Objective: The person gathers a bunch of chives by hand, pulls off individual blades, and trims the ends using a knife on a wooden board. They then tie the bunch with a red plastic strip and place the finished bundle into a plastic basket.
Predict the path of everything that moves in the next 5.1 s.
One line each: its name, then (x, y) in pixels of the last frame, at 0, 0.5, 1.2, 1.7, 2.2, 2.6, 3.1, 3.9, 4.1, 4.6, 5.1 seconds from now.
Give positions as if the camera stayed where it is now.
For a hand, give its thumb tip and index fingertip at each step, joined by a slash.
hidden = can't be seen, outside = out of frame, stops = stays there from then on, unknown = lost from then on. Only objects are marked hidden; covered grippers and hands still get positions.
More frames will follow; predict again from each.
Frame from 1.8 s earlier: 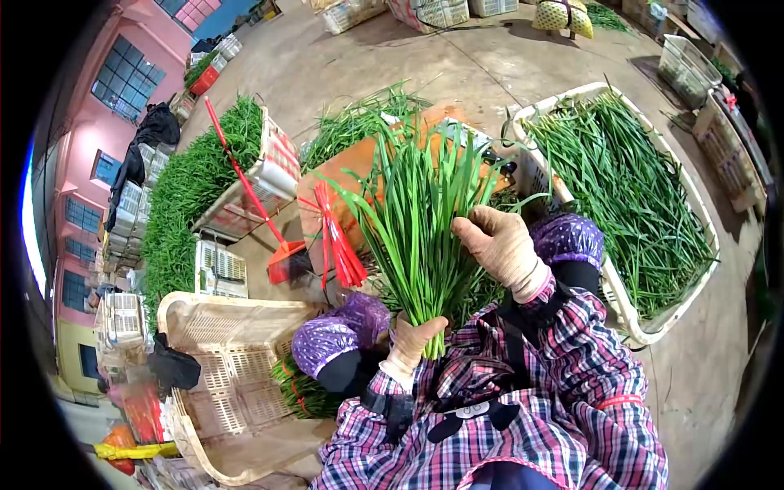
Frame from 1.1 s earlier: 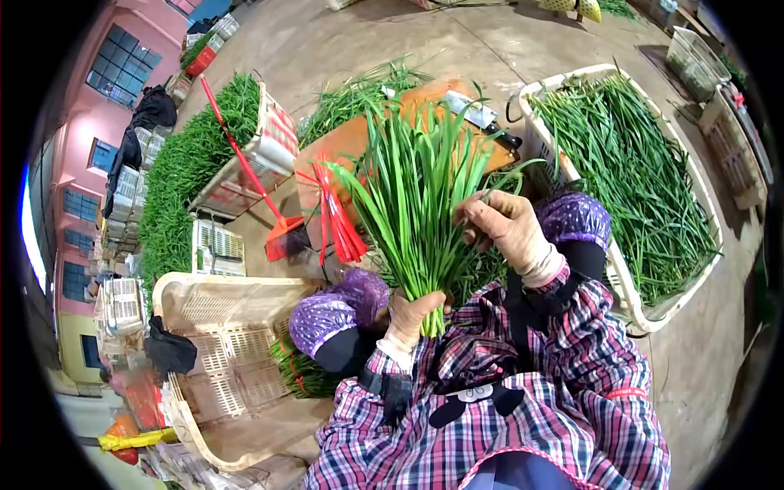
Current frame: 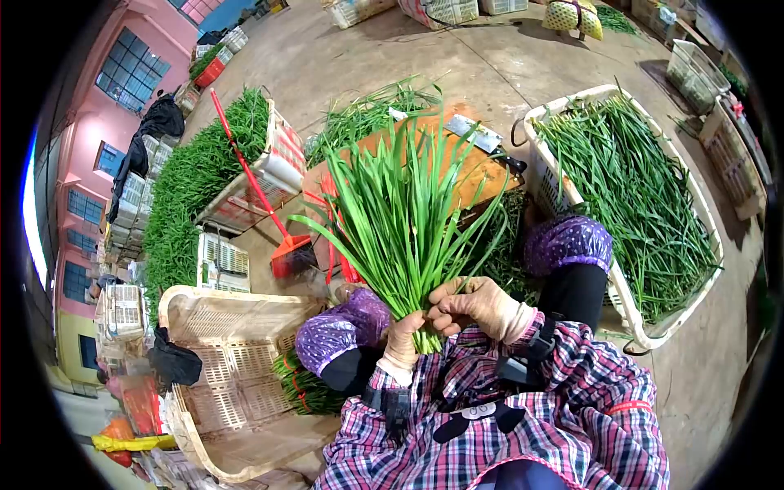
bunch of green chives: (404, 239) (382, 231) (401, 236) (401, 237) (404, 249) (408, 246) (408, 243) (415, 239) (414, 236) stops
left hand: (420, 311)/(436, 295) (399, 314)/(414, 301) (418, 319)/(426, 301) (433, 326)/(431, 301) (436, 328)/(433, 302) (438, 329)/(433, 301) (437, 320)/(434, 301) (440, 316)/(430, 290) (442, 317)/(436, 296) (443, 312)/(432, 291) (442, 310)/(436, 297)
right hand: (444, 297)/(438, 295) (641, 305)/(639, 300) (586, 296)/(580, 286) (402, 269)/(395, 259) (419, 249)/(418, 240) (413, 267)/(420, 266) (413, 266)/(415, 268) (403, 290)/(400, 276) (408, 278)/(408, 270) (410, 274)/(425, 264) (416, 261)/(422, 269)

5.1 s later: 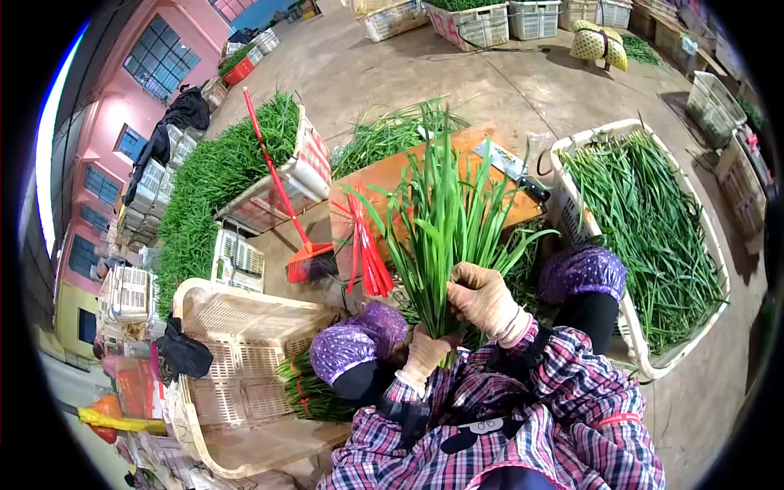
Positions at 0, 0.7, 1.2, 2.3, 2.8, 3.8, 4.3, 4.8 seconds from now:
bunch of green chives: (441, 251) (424, 253) (407, 258) (409, 268) (401, 255) (418, 262) (408, 263) (416, 275)
left hand: (461, 329)/(456, 315) (439, 339)/(438, 322) (433, 335)/(424, 314) (422, 349)/(423, 325) (417, 335)/(422, 319) (435, 347)/(433, 325) (425, 337)/(422, 315) (425, 344)/(424, 331)
right hand: (446, 280)/(450, 288) outside (396, 210)/(399, 213) outside (465, 153)/(453, 148) (412, 196)/(418, 199) (391, 190)/(396, 191) (406, 74)/(407, 77)

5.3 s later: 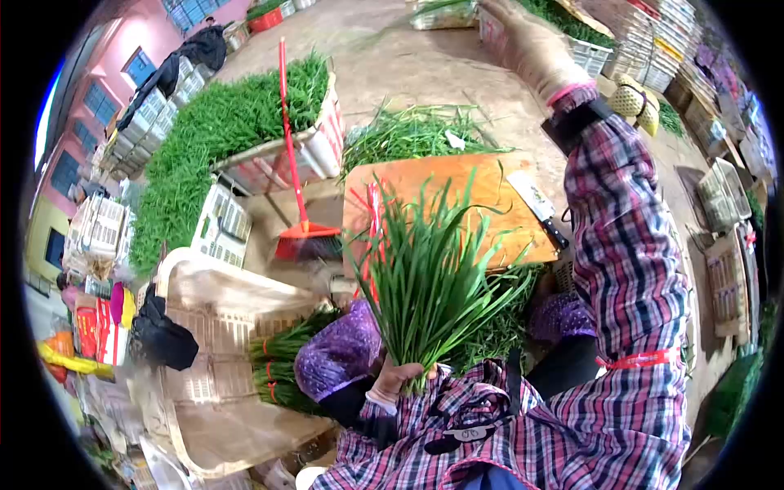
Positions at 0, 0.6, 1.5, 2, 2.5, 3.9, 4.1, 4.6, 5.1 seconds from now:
bunch of green chives: (423, 292) (410, 277) (426, 280) (428, 281) (422, 280) (437, 284) (437, 283) (444, 283) (438, 280)
left hand: (421, 368)/(430, 349) (403, 361)/(428, 348) (416, 371)/(452, 337) (423, 371)/(437, 375) (420, 373)/(447, 369) (421, 375)/(464, 344) (419, 374)/(464, 348) (428, 375)/(463, 360) (428, 376)/(462, 350)
right hand: (507, 26)/(499, 6) (543, 194)/(537, 186) (483, 301)/(476, 289) (482, 281)/(474, 273) (458, 309)/(449, 291) (473, 302)/(476, 283) (479, 299)/(480, 283) (477, 300)/(484, 287) (472, 322)/(471, 306)

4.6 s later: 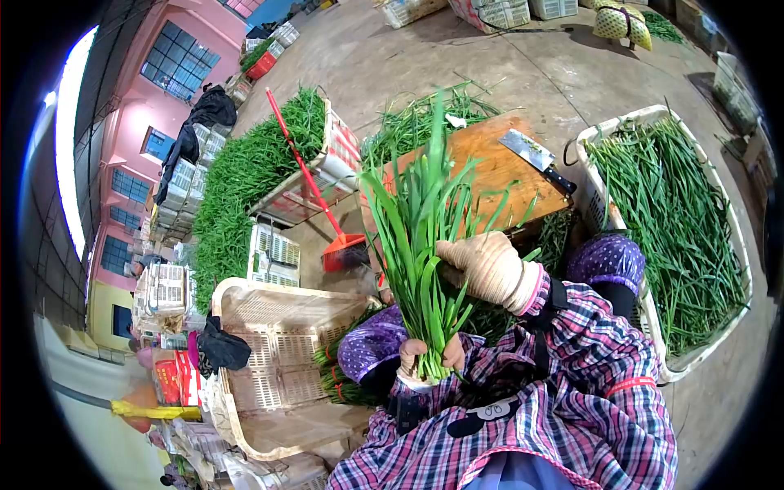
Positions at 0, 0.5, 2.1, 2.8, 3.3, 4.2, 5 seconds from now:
bunch of green chives: (419, 257) (416, 256) (428, 259) (422, 264) (413, 252) (426, 209) (505, 202)
left hand: (418, 344)/(455, 327) (421, 346)/(458, 318) (427, 341)/(451, 341) (424, 338)/(446, 331) (406, 325)/(431, 331) (424, 272)/(438, 264) (430, 223)/(440, 184)
right hand: (446, 266)/(450, 252) (444, 288)/(442, 273) (454, 297)/(450, 283) (457, 288)/(455, 271) (594, 177)/(600, 174) (674, 408)/(671, 409) (461, 228)/(420, 213)

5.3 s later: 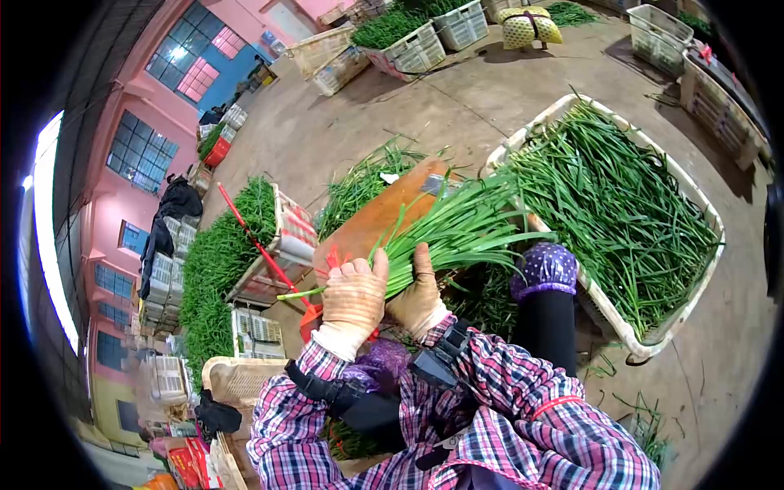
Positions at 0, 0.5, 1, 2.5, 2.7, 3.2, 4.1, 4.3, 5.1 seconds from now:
bunch of green chives: (439, 239) (460, 224) (450, 221) (352, 268) (344, 264) (334, 269) (289, 304) (289, 320) (282, 316)
left hand: (371, 292)/(373, 249) (396, 310)/(387, 259) (364, 330)/(357, 313) (359, 297)/(377, 270) (353, 294)/(368, 285) (353, 302)/(364, 286) (289, 292)/(300, 293) (264, 304)/(271, 298) (292, 328)/(302, 320)
right hand: (424, 245)/(388, 241) (433, 237)/(418, 236) (458, 190)/(446, 179) (365, 309)/(353, 294) (378, 317)/(376, 296) (350, 231)/(345, 218) (343, 142)/(344, 140) (378, 185)/(373, 181) (241, 276)/(235, 267)

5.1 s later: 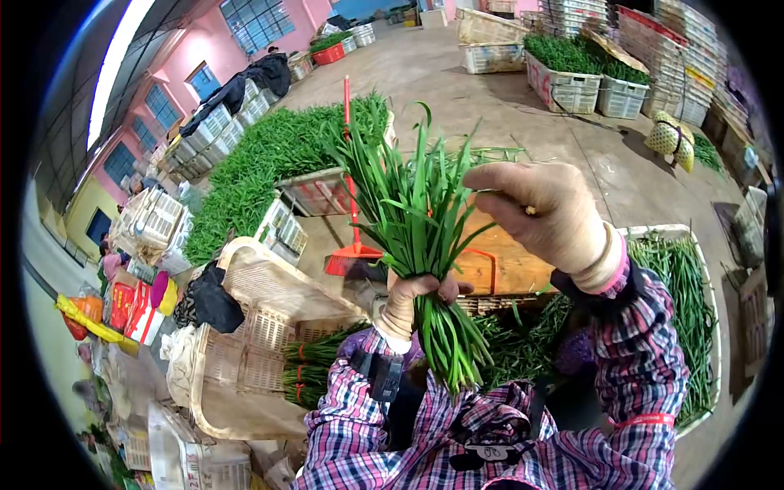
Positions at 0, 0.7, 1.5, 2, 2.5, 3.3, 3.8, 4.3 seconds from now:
bunch of green chives: (426, 257) (442, 262) (450, 267) (405, 270) (373, 281) (314, 265) (374, 247) (396, 232)
single chive stalk: hidden hidden hidden hidden hidden (569, 214) (480, 225) (470, 214)
left hand: (434, 277)/(444, 274) (452, 296)/(458, 304) (467, 301)/(477, 294) (418, 268)/(424, 279) (337, 252)/(348, 253) (276, 248)/(284, 246) (349, 227)/(355, 226) (402, 225)/(409, 232)
right hand: (487, 198)/(483, 182) (511, 177)/(504, 155) (509, 238)/(511, 227) (571, 112)/(563, 93) (537, 287)/(532, 283) (570, 244)/(565, 247) (482, 260)/(491, 255) (437, 280)/(456, 234)

